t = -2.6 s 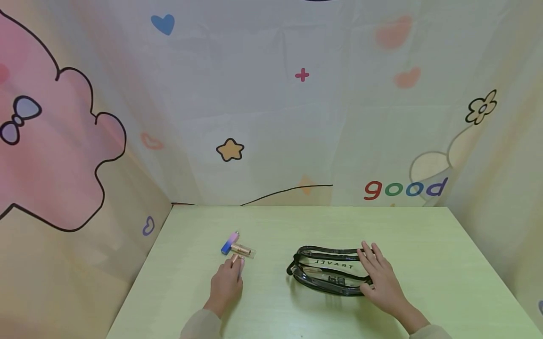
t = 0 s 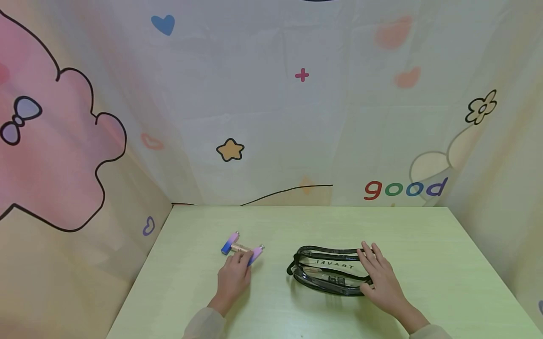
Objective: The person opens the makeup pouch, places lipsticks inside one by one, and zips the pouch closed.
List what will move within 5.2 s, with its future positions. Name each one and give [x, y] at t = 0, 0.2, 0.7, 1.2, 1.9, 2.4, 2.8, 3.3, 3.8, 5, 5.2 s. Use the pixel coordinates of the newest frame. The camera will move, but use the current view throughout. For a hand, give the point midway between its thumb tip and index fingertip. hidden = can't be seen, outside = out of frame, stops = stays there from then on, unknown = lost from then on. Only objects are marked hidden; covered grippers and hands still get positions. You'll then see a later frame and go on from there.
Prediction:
pink and blue gradient lipstick: [255, 256] [258, 253] [269, 250] [279, 248] [300, 253] [308, 256] [311, 254] [313, 251] [315, 252] [316, 258] [314, 264]
left hand: [256, 253] [258, 251] [268, 248] [277, 245] [296, 249] [304, 251] [306, 249] [306, 246] [309, 245] [311, 252] [311, 253]
right hand: [357, 257] [357, 257] [356, 257] [357, 257] [357, 257] [357, 256] [356, 253] [352, 250] stops

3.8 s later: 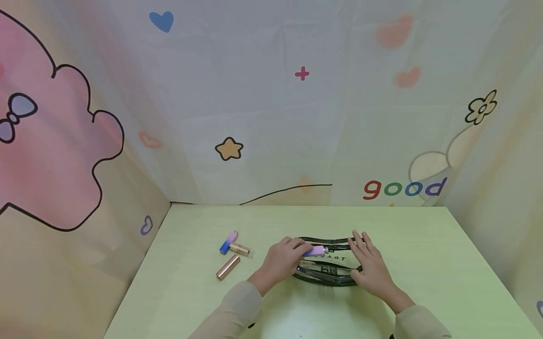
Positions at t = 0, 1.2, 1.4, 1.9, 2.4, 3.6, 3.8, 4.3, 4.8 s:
pink and blue gradient lipstick: [314, 251] [315, 258] [313, 264] [312, 265] [317, 267] [322, 268] stops
left hand: [308, 245] [310, 251] [310, 253] [310, 254] [310, 253] [308, 251] [304, 249] [289, 247] [271, 248]

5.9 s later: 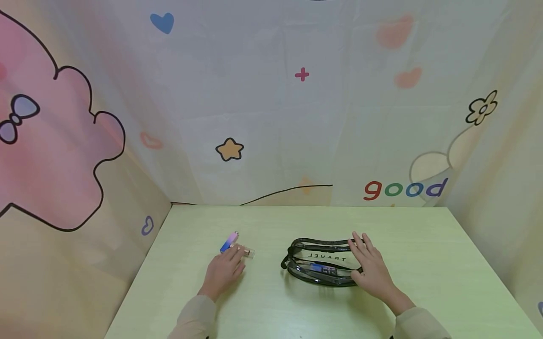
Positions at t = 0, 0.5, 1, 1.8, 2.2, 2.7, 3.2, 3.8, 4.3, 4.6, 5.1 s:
rose gold lipstick: [230, 266] [232, 265] [231, 266] [231, 268] [231, 268] [236, 264] [244, 261] [254, 255] [264, 251] [271, 248] [285, 245]
left hand: [249, 251] [241, 255] [237, 259] [233, 261] [234, 261] [238, 258] [246, 255] [254, 251] [263, 246] [269, 243] [282, 240]

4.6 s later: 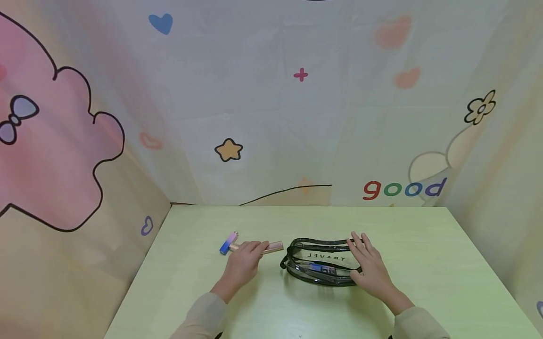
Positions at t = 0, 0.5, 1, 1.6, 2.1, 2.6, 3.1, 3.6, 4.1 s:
rose gold lipstick: [271, 248] [284, 245] [301, 248] [312, 252] [314, 254] [317, 257] [321, 259] [320, 260] [313, 263]
left hand: [268, 243] [281, 240] [296, 242] [304, 245] [307, 246] [308, 248] [311, 250] stops

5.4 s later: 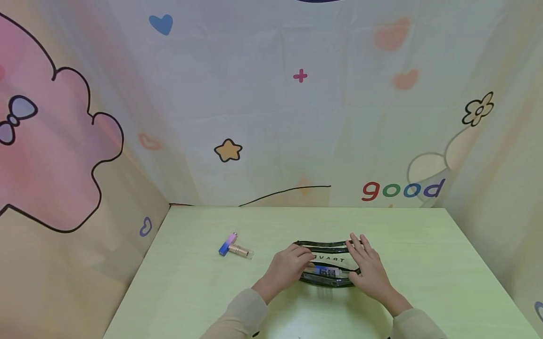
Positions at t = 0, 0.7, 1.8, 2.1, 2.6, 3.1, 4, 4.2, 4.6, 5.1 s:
left hand: [312, 252] [307, 249] [265, 244] [259, 246] [257, 248] [258, 250] [257, 254] [257, 249] [254, 245] [251, 252]

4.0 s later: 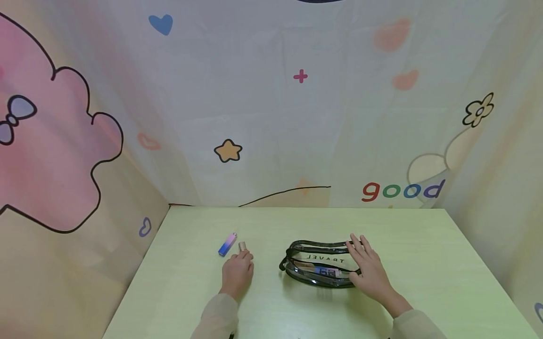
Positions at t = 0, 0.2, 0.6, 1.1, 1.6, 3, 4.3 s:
gold lipstick with clear cap: [243, 250] [242, 248] [242, 249] [244, 251] [245, 251] [258, 244] [286, 236]
left hand: [257, 254] [256, 249] [253, 245] [250, 252] [250, 253] [257, 245] [281, 238]

